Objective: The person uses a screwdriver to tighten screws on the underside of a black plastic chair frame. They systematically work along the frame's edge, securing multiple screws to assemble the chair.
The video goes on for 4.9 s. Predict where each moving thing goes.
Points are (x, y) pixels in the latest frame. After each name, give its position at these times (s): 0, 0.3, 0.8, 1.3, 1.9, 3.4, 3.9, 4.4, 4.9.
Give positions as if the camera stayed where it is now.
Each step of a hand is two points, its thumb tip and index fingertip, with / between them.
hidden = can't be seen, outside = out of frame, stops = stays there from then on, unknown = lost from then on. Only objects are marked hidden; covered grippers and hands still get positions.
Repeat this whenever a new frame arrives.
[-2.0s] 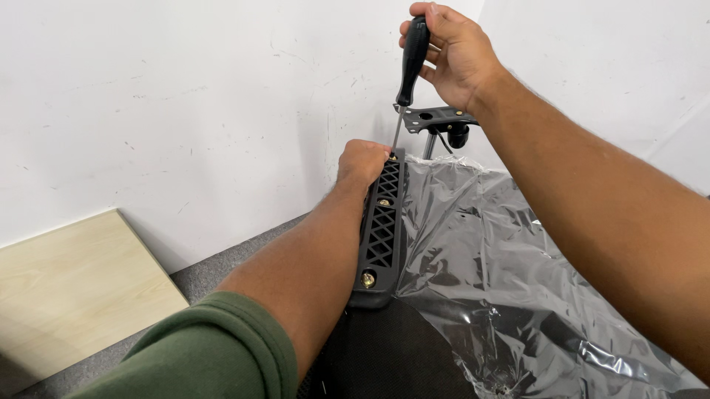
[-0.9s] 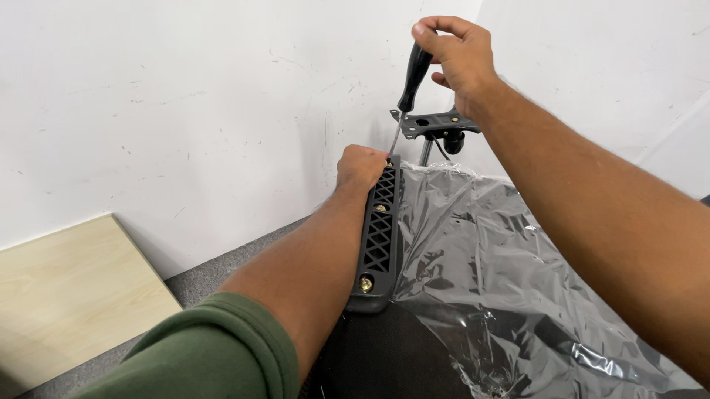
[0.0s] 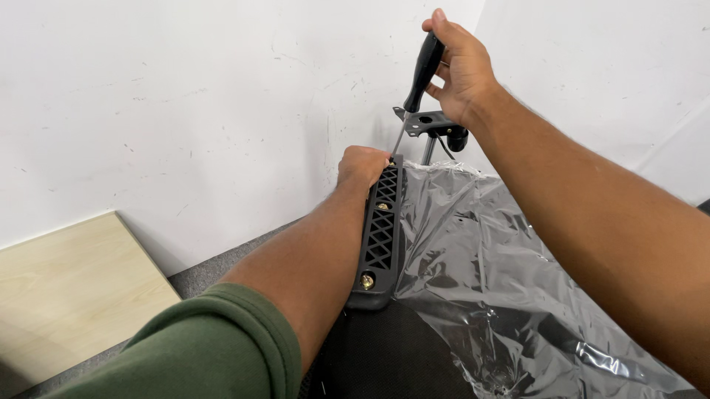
black-handled screwdriver: (417, 89) (415, 87) (412, 87) (412, 86) (411, 92) (406, 97) (405, 97) (407, 95) (401, 93)
left hand: (383, 163)/(389, 155) (383, 162)/(389, 155) (382, 161)/(390, 155) (382, 163)/(388, 157) (379, 166)/(384, 158) (379, 166)/(382, 164) (389, 173)/(389, 168) stops
right hand: (439, 18)/(426, 30) (448, 20)/(422, 28) (438, 14)/(411, 27) (432, 22)/(409, 32) (416, 32)/(414, 38) (408, 44)/(406, 41) (403, 42)/(402, 40) (409, 53)/(408, 38) (401, 49)/(394, 32)

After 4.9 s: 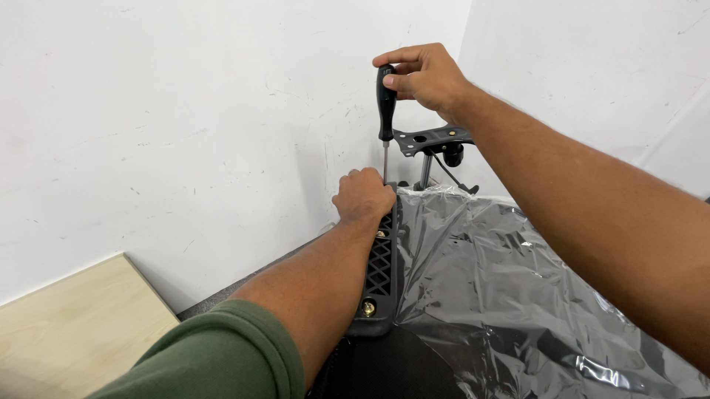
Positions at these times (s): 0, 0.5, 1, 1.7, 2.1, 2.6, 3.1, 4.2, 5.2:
black-handled screwdriver: (386, 120) (391, 121) (400, 119) (406, 119) (404, 119) (401, 119) (403, 119) (415, 121) (409, 123)
left hand: (385, 192)/(381, 192) (386, 192)/(382, 190) (389, 190)/(384, 190) (391, 189)/(388, 189) (390, 190)/(388, 188) (391, 189)/(391, 188) (392, 189)/(391, 188) (395, 191)/(394, 188) (400, 189)/(398, 187)
right hand: (382, 80)/(373, 64) (388, 74)/(379, 63) (403, 71)/(396, 59) (403, 70)/(403, 71) (406, 66)/(399, 68) (400, 71)/(393, 69) (404, 67)/(400, 69) (426, 61)/(419, 65) (407, 66)/(404, 69)

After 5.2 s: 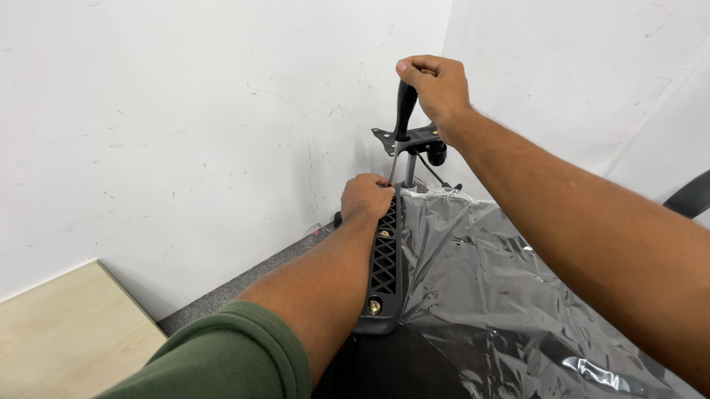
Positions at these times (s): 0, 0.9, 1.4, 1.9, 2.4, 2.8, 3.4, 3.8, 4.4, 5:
black-handled screwdriver: (402, 124) (407, 121) (396, 122) (386, 120) stops
left hand: (391, 190)/(389, 189) (389, 191)/(386, 189) (386, 192)/(381, 191) stops
right hand: (400, 67)/(396, 71) (421, 67)/(410, 75) (400, 66)/(392, 64) (391, 64)/(376, 62) (400, 62)/(384, 60) (400, 57)/(388, 61) (405, 54)/(389, 63) (401, 58)/(389, 66) (403, 61)/(385, 61) (400, 57)/(382, 68)

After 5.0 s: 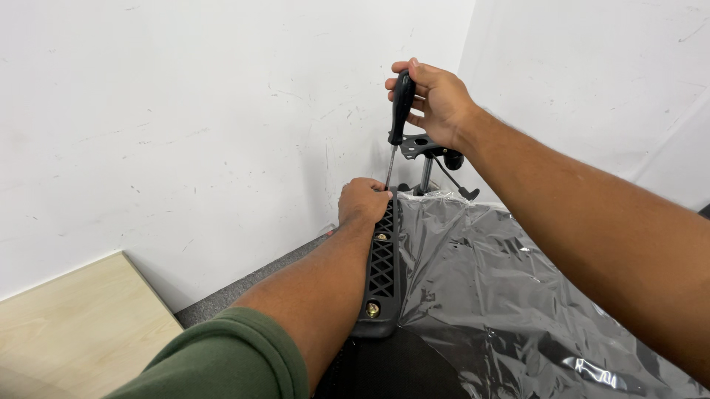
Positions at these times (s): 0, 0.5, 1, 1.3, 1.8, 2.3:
right hand: (410, 61)/(392, 71) (392, 67)/(384, 70) (399, 75)/(396, 64) (402, 84)/(414, 75) (402, 77)/(408, 73) (416, 72)/(414, 74)

